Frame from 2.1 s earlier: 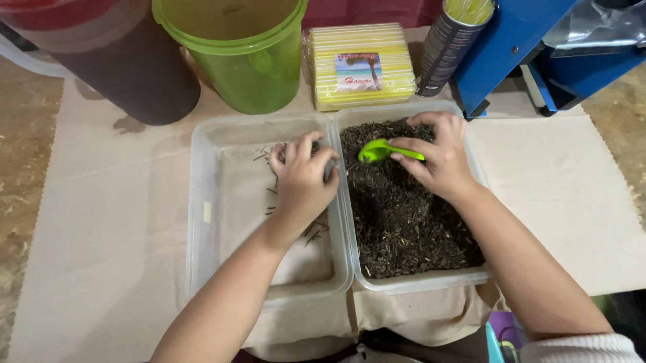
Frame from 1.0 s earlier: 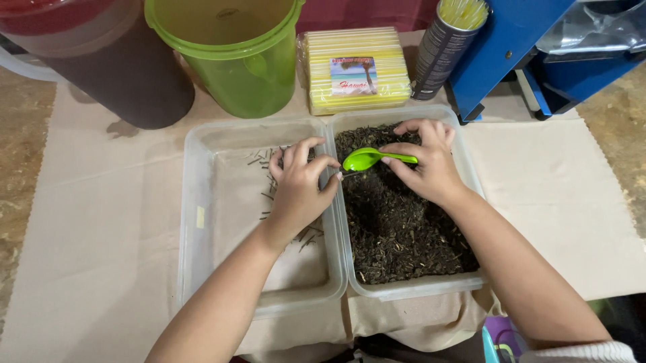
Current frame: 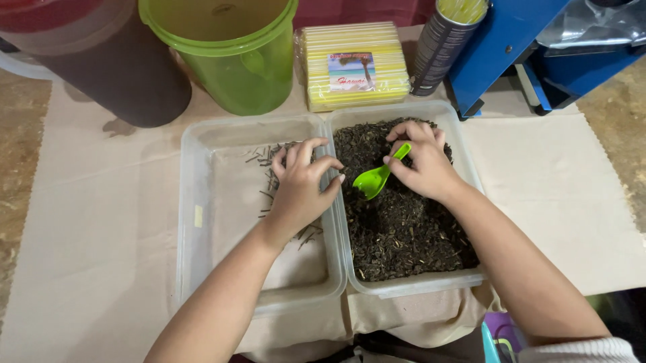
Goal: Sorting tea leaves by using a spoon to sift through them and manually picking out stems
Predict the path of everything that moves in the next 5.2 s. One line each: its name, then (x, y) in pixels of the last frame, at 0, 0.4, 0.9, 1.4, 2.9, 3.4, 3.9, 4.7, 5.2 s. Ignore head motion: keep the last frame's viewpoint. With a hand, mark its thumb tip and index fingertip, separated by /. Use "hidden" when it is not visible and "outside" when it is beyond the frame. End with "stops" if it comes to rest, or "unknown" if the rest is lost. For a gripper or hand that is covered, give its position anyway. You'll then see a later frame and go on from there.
green plastic spoon: (381, 174) (388, 170) (382, 173) (375, 160) (388, 143) (372, 164) (372, 164) (385, 169) (380, 150)
left hand: (339, 179)/(337, 170) (356, 201)/(361, 189) (359, 205)/(359, 197) (353, 192)/(354, 191) (336, 169)/(332, 153) (336, 168)/(334, 156) (336, 170)/(336, 159) (356, 201)/(362, 190) (355, 184)/(352, 181)
right hand: (387, 160)/(395, 161) (396, 146)/(400, 154) (389, 150)/(393, 156) (386, 154)/(390, 143) (396, 142)/(401, 141) (381, 153)/(388, 157) (383, 153)/(392, 157) (396, 146)/(400, 154) (394, 143)/(392, 140)

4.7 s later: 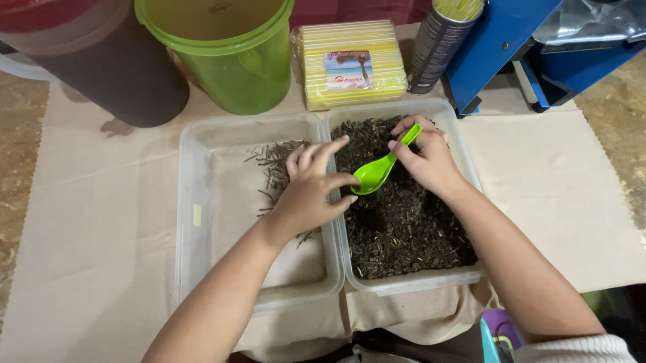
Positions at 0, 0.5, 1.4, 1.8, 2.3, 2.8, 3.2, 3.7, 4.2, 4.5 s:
green plastic spoon: (382, 166) (376, 147) (383, 157) (384, 137) (393, 140) (368, 173) (369, 174) (371, 172) stops
left hand: (352, 198)/(358, 187) (351, 181)/(348, 179) (306, 143)/(286, 129) (346, 177)/(341, 159) (335, 191)/(337, 162) (338, 187)/(336, 153) (337, 178)/(332, 148) (337, 177)/(333, 150) (340, 178)/(337, 157) (339, 178)/(336, 158)
right hand: (392, 143)/(397, 151) (390, 141)/(388, 137) (386, 142)/(398, 143) (393, 130)/(403, 129) (408, 125)/(411, 127) (370, 172)/(375, 164) (372, 168)/(375, 164) (375, 158)/(380, 158) (373, 164)/(378, 160) (380, 162)/(386, 160)

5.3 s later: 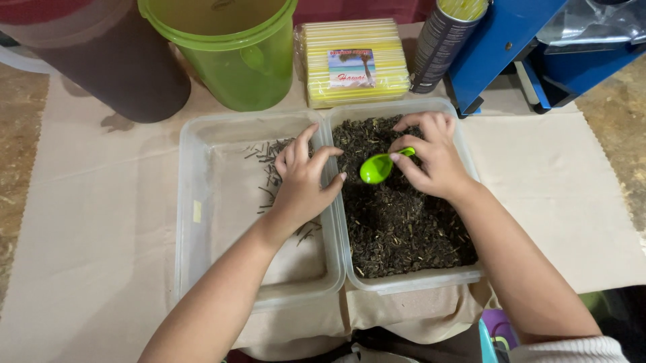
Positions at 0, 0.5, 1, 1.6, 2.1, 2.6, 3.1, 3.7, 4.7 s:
green plastic spoon: (384, 164) (390, 170) (389, 172) (392, 169) (389, 165) (388, 170) (384, 172) (388, 168) (381, 194)
left hand: (341, 176)/(339, 155) (348, 177)/(342, 155) (348, 178)/(341, 146) (346, 178)/(341, 148) (361, 196)/(372, 183) (360, 201)/(369, 191) (362, 203)/(360, 201) (367, 204)/(359, 198) (330, 212)/(330, 181)
right hand: (392, 156)/(396, 153) (393, 158)/(401, 156) (390, 159)/(398, 157) (396, 146)/(403, 147) (405, 132)/(401, 139) (399, 134)/(394, 146) (395, 136)/(391, 148) (402, 131)/(396, 142) (380, 170)/(395, 172)

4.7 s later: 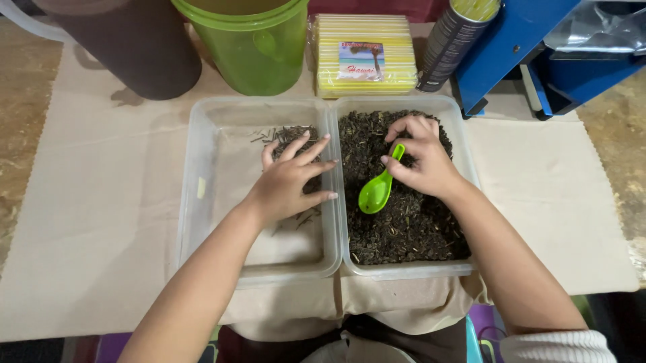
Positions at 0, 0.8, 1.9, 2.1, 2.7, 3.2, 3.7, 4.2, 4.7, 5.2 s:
green plastic spoon: (382, 184) (366, 185) (375, 178) (374, 174) (372, 175) (372, 164) (374, 173) (371, 203) (392, 153) (385, 176)
left hand: (332, 197)/(333, 167) (333, 196)/(335, 164) (334, 188)/(336, 173) (346, 202)/(353, 190) (349, 207)/(347, 202) (339, 189)/(335, 182) (292, 163)/(287, 133) (301, 163)/(294, 136) (306, 169)/(299, 141) (309, 175)/(303, 145)
right hand: (383, 160)/(397, 163) (368, 176)/(372, 172) (382, 149)/(385, 153) (383, 143)/(386, 152) (382, 143)/(384, 153) (388, 137)/(388, 142) (382, 175)/(386, 167) (373, 204)/(383, 201) (402, 159)/(405, 151) (395, 175)/(400, 172)

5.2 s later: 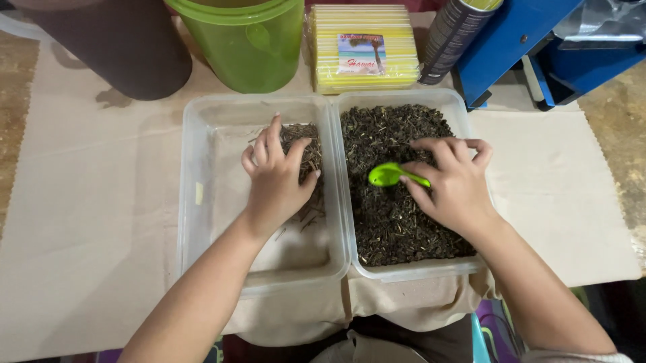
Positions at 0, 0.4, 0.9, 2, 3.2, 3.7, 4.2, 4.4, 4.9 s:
green plastic spoon: (395, 174) (376, 173) (380, 176) (380, 178) (394, 174) (392, 179) (390, 171) (376, 169) (386, 186)
left hand: (314, 176)/(307, 145) (315, 178)/(308, 146) (320, 182)/(315, 153) (324, 182)/(322, 155) (355, 215)/(363, 192) (357, 214)/(360, 200) (354, 197)/(354, 195) (343, 181)/(335, 178) (331, 180)/(329, 159)
right hand: (405, 173)/(409, 171) (388, 165)/(395, 168) (390, 164)/(401, 170) (390, 164)/(397, 166) (409, 152)/(410, 159) (405, 155)/(405, 163) (404, 155)/(404, 161) (387, 170)/(387, 164) (394, 184)/(399, 180)

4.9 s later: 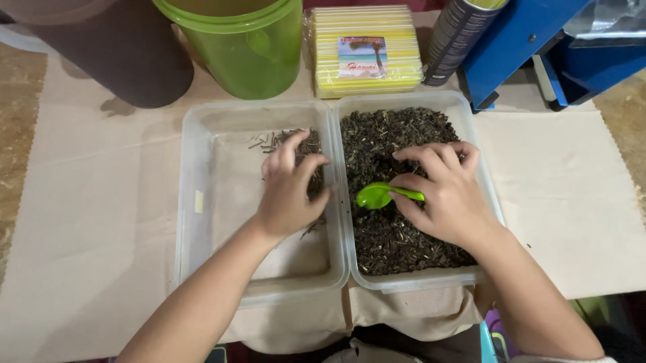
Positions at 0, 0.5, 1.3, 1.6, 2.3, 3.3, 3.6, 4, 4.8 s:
green plastic spoon: (385, 194) (392, 198) (395, 189) (402, 230) (463, 225) (404, 148) (412, 148) (404, 154) (401, 158)
left hand: (329, 187)/(327, 166) (347, 196)/(338, 160) stops
right hand: (393, 192)/(398, 187) (398, 193)/(404, 190) (405, 183)/(411, 182) (407, 222)/(407, 222) (463, 209)/(480, 208) (409, 148)/(420, 144) (418, 145)/(426, 144) (413, 141)/(423, 145) (410, 143)/(419, 152)

